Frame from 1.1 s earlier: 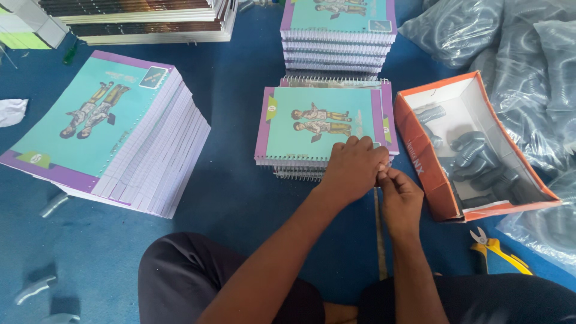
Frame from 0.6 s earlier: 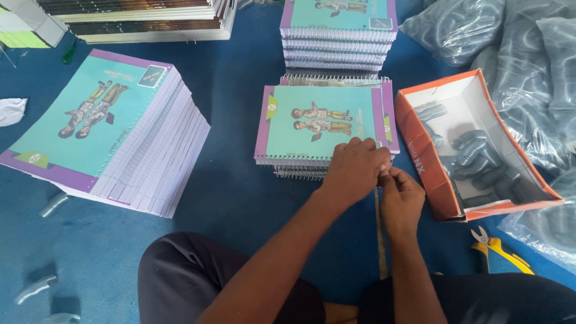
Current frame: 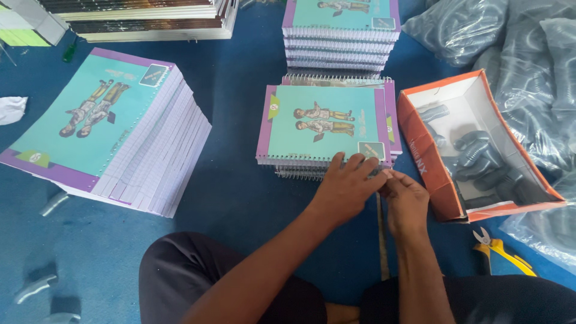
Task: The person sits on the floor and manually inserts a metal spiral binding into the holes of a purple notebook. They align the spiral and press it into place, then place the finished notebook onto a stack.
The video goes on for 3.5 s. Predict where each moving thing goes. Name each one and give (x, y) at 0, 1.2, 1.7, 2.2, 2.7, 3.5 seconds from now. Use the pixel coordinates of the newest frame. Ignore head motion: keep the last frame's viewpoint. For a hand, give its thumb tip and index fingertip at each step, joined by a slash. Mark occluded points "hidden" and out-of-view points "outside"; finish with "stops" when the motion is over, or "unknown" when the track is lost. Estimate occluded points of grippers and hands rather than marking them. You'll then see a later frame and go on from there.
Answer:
left hand: (369, 184)/(383, 173) (364, 187)/(383, 172) (369, 180)/(385, 164) (374, 170)/(381, 162) (373, 171)/(378, 162) (328, 163)/(332, 176)

